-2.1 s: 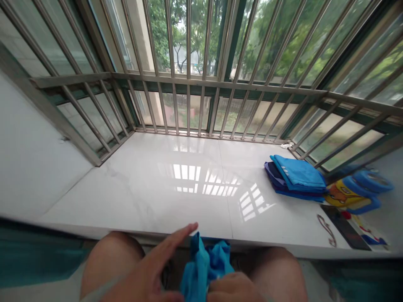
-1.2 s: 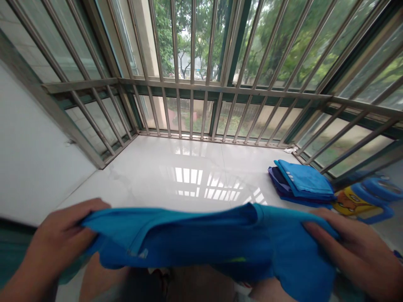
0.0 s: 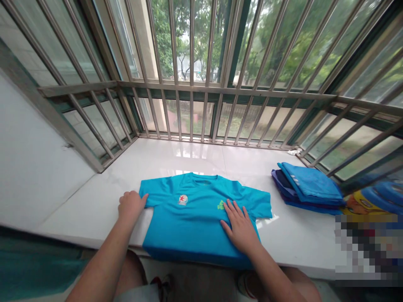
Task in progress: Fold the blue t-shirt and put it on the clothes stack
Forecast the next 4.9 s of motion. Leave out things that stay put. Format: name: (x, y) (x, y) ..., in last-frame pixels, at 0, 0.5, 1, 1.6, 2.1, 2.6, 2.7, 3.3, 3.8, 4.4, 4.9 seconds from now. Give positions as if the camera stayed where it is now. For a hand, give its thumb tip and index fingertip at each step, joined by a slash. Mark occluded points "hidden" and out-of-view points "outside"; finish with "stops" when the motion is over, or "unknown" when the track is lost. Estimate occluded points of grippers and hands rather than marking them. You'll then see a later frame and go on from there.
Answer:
left hand: (147, 193)/(138, 196) (176, 220)/(180, 207) (162, 213)/(165, 203) (154, 211)/(161, 211) (165, 231)/(170, 218) (197, 188)/(197, 179) (197, 186)/(196, 176) (219, 183)/(223, 184) (214, 178)/(219, 177) (222, 187)/(220, 175) (189, 172)/(184, 174)

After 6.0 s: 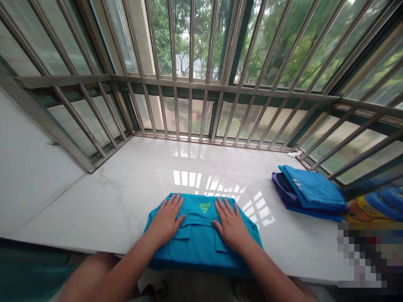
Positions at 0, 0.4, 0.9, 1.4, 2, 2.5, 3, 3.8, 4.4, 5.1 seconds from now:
turquoise blue t-shirt: (201, 233) (200, 231) (199, 222) (200, 236) (199, 231) stops
left hand: (184, 215)/(184, 198) (179, 192)/(181, 185) (178, 174)/(178, 174) (166, 226)/(173, 211) (180, 195)/(177, 183) stops
right hand: (213, 220)/(214, 201) (219, 201)/(218, 192) (230, 180)/(229, 180) (230, 244)/(227, 228) (220, 202)/(224, 189) unknown

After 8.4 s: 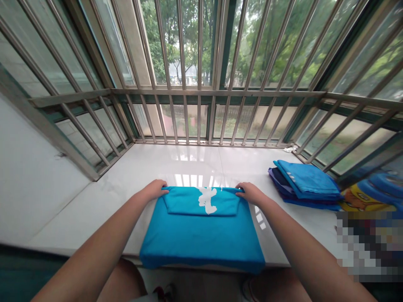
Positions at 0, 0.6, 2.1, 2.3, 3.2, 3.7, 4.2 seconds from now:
turquoise blue t-shirt: (203, 224) (205, 228) (225, 221) (198, 219) (233, 209) (309, 160) (305, 176)
left hand: (169, 191)/(167, 188) (157, 204)/(159, 203) (155, 219)/(156, 212) stops
right hand: (237, 193)/(236, 190) (258, 209)/(252, 207) (264, 206)/(267, 210) (201, 218)/(200, 210) (242, 193)/(244, 191) (330, 145)/(341, 149) (284, 170)/(292, 169)

